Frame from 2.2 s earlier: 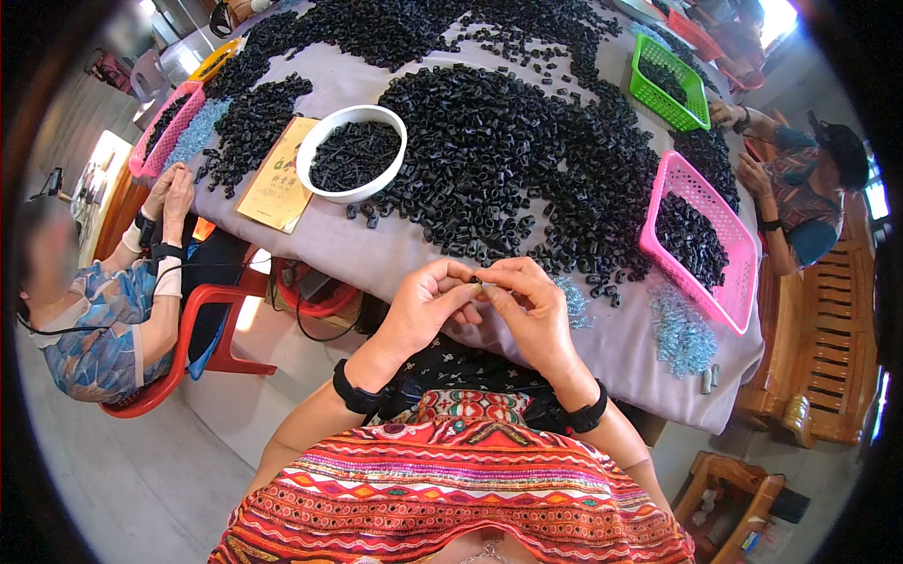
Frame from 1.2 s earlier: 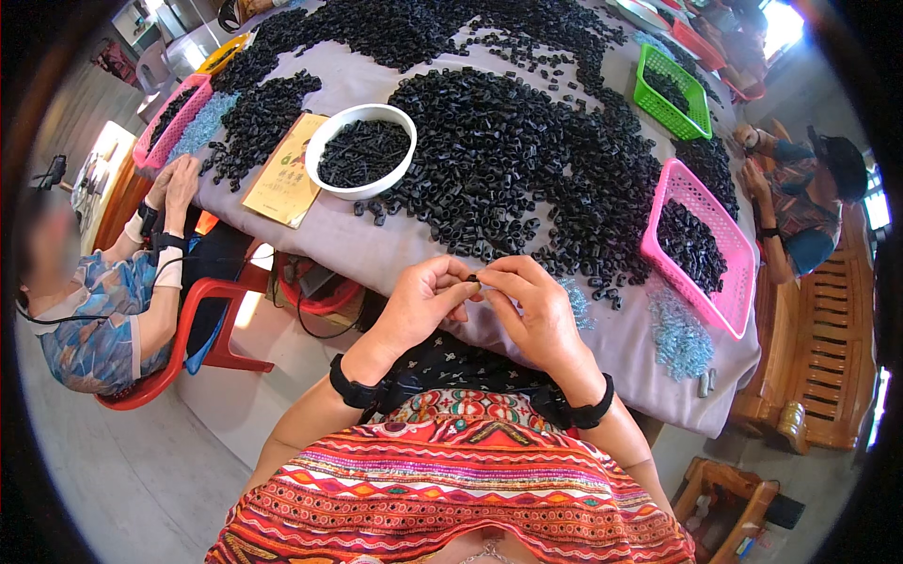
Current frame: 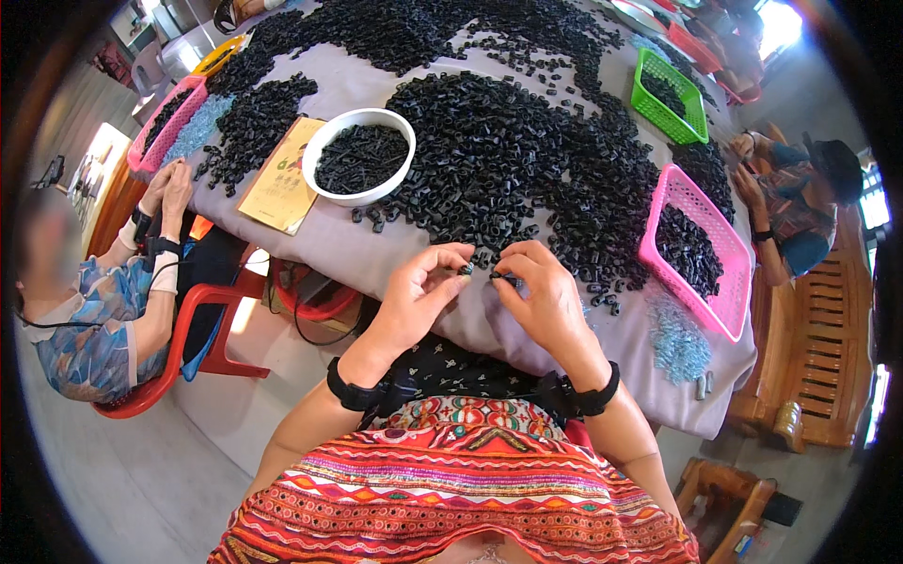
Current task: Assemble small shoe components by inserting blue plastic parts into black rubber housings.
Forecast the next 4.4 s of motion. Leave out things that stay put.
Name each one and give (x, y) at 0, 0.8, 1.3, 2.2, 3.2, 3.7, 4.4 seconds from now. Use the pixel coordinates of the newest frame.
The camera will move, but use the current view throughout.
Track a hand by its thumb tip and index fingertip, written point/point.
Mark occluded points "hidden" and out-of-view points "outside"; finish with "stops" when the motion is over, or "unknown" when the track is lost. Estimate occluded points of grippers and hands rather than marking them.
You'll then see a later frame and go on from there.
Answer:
black rubber housing: (464, 269) (482, 273) (490, 283) (499, 285) (489, 280) (493, 274) (511, 290)
left hand: (464, 279)/(467, 269) (480, 283)/(484, 270) (486, 292)/(492, 279) (495, 294)/(499, 284) (483, 279)/(489, 277) (489, 275)/(494, 276) (513, 290)/(514, 308)
right hand: (502, 283)/(504, 270) (506, 277)/(500, 263) (505, 282)/(500, 270) (509, 276)/(507, 265) (499, 291)/(496, 261) (484, 291)/(501, 277) (498, 304)/(518, 295)

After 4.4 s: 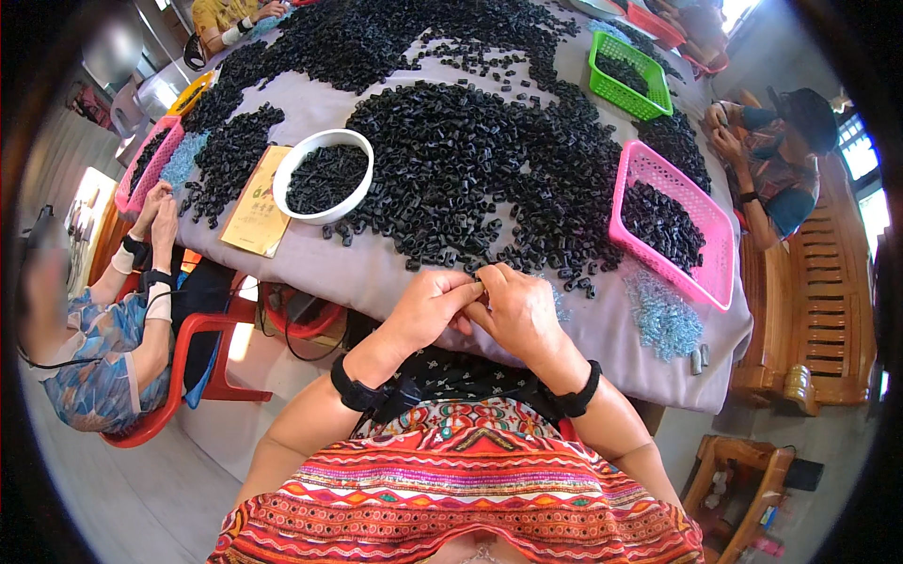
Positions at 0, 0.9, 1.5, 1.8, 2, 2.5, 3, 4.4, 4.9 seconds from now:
black rubber housing: (480, 285) (526, 253) (555, 232) (661, 221) hidden hidden hidden hidden hidden
left hand: (481, 284)/(486, 302) (467, 286)/(472, 305) (456, 277)/(465, 298) (462, 279)/(469, 295) (462, 283)/(470, 294) (462, 285)/(469, 295) (462, 286)/(470, 294) (461, 282)/(456, 270) (473, 285)/(475, 273)
right hand: (469, 299)/(487, 288) (459, 302)/(478, 292) (535, 243)/(553, 235) (645, 224)/(659, 207) (642, 228)/(655, 206) (589, 277)/(592, 266) (579, 270)/(578, 261) (499, 274)/(500, 260) (554, 295)/(555, 287)

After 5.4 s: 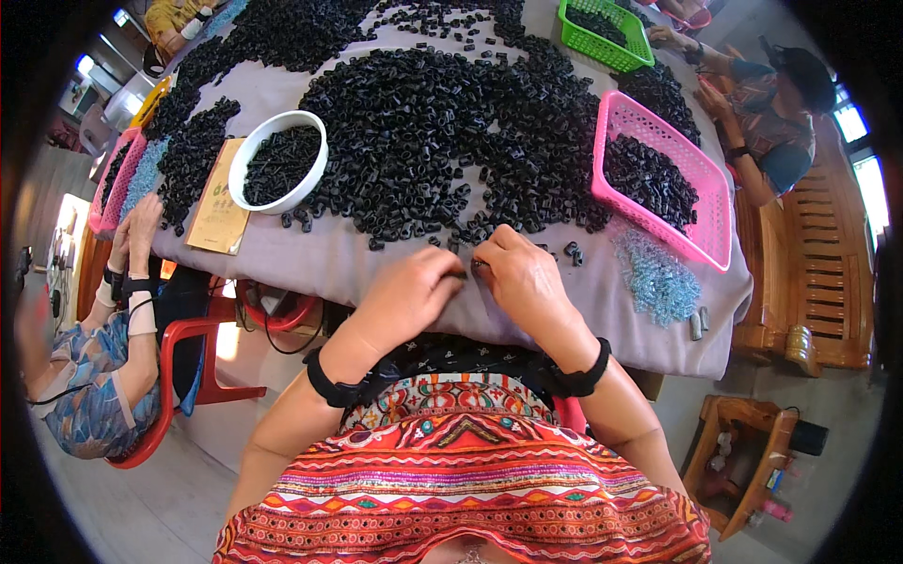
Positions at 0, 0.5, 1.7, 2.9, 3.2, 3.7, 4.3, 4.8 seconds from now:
black rubber housing: (460, 275) (456, 272) (460, 297) (470, 306) (462, 282) (424, 263) (430, 260) (440, 261)
left hand: (455, 284)/(455, 271) (452, 279)/(458, 272) (455, 307)/(460, 293) (469, 313)/(478, 304) (459, 293)/(466, 284) (422, 271)/(425, 264) (428, 269)/(431, 262) (440, 271)/(444, 263)
right hand: (487, 267)/(486, 261) (472, 270)/(478, 265) (475, 303)/(455, 261) (470, 297)/(456, 281) (476, 282)/(464, 268) (443, 240)/(442, 232) (444, 253)/(437, 242) (451, 255)/(438, 234)

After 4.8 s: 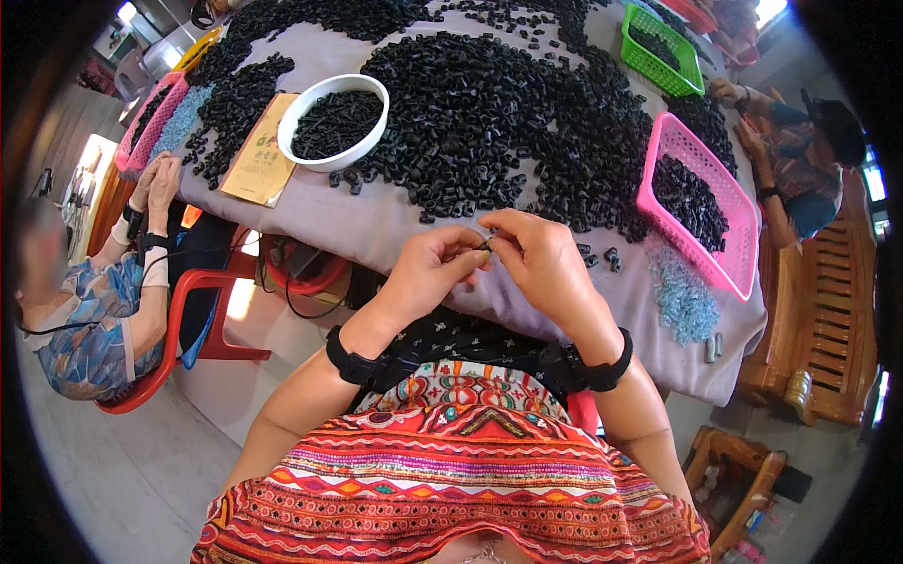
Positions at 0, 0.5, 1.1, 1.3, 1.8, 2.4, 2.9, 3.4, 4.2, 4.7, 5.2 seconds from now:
black rubber housing: (485, 245) (507, 234) (499, 223) (499, 231) (495, 236) (493, 240) (492, 247) (494, 247) hidden hidden hidden
left hand: (483, 256)/(487, 249) (505, 240)/(511, 239) (492, 225)/(500, 224) (492, 231)/(501, 238) (491, 233)/(494, 257) (490, 241)/(494, 264) (491, 244)/(496, 268) (488, 242)/(489, 272) (491, 246)/(492, 224) (486, 244)/(482, 224) (487, 241)/(488, 230)
right hand: (499, 241)/(490, 219) (517, 248)/(508, 223) (487, 241)/(508, 229) (487, 248)/(508, 236) (484, 248)/(504, 239) (481, 258)/(503, 249) (482, 260)/(505, 250) (484, 255)/(505, 252) (679, 214)/(693, 199) (516, 241)/(521, 236) (525, 243)/(527, 236)

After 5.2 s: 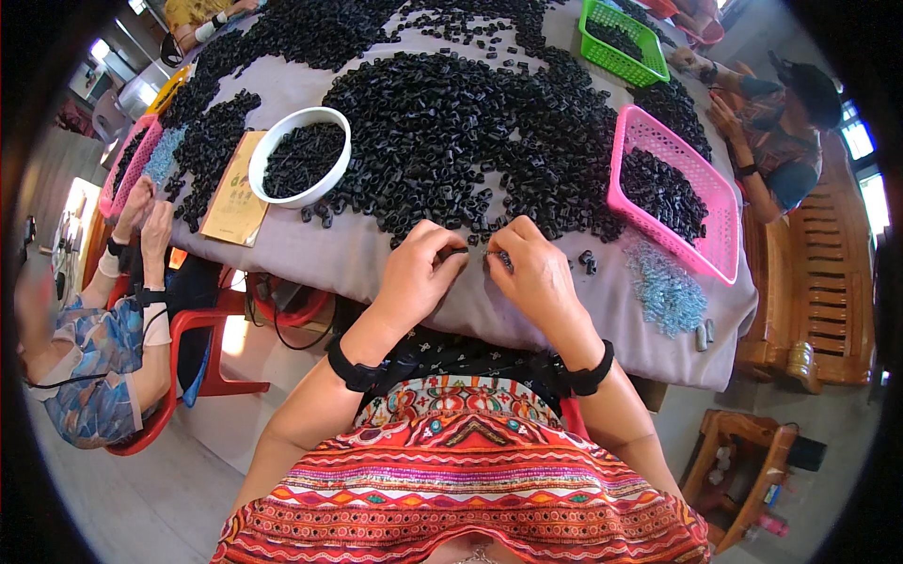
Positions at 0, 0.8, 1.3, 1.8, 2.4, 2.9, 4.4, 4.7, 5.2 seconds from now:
black rubber housing: (457, 251) (467, 266) (461, 282) (454, 257) (463, 262) (472, 263) (467, 262) (464, 253) (458, 240)
left hand: (460, 257)/(460, 246) (458, 266)/(465, 257) (464, 289)/(470, 281) (450, 261)/(455, 253) (460, 270)/(464, 263) (472, 272)/(475, 265) (466, 268)/(468, 262) (464, 260)/(468, 255) (460, 240)/(461, 238)
right hand: (497, 255)/(499, 248) (482, 269)/(484, 262) (475, 285)/(481, 271) (481, 240)/(481, 230) (481, 260)/(474, 252) (493, 266)/(491, 263) (479, 259)/(474, 255) (471, 253)/(465, 243) (460, 259)/(454, 230)

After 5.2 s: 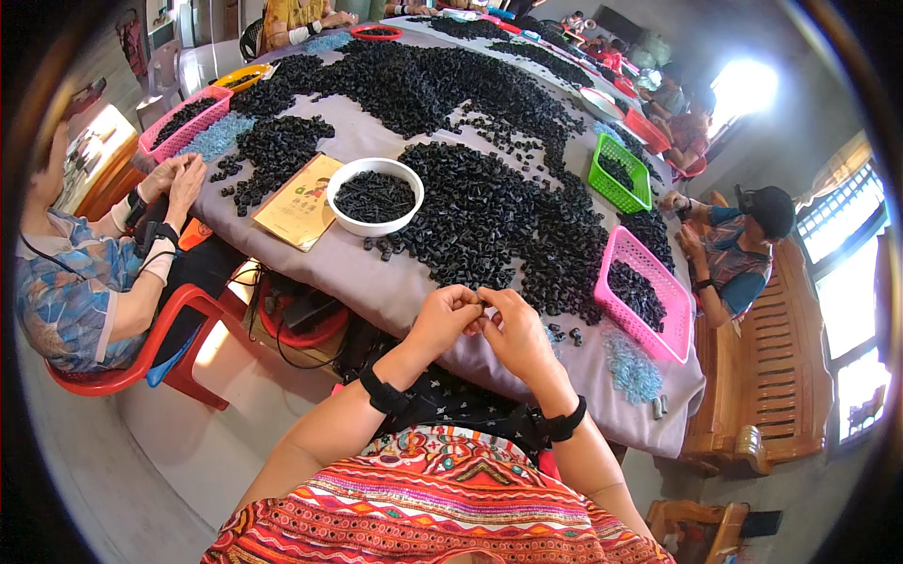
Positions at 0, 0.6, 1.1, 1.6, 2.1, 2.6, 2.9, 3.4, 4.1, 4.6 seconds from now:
black rubber housing: (483, 305) (490, 304) (492, 314) (491, 311) (491, 311) (488, 317) (561, 288) hidden hidden hidden
left hand: (481, 306)/(482, 305) (488, 304)/(487, 314) (490, 311)/(485, 331) (489, 312)/(481, 329) (490, 306)/(482, 326) (477, 283)/(476, 268) (473, 294)/(477, 283) (474, 291)/(477, 283) (478, 280)/(481, 268) (481, 306)/(492, 294)
right hand: (485, 318)/(484, 295) (479, 317)/(495, 310) (479, 323)/(499, 317) (480, 318)/(498, 313) (479, 316)/(496, 315) (473, 318)/(494, 318) (550, 291)/(563, 283) (586, 327)/(587, 323) (563, 352)/(563, 348) (573, 344)/(575, 340)

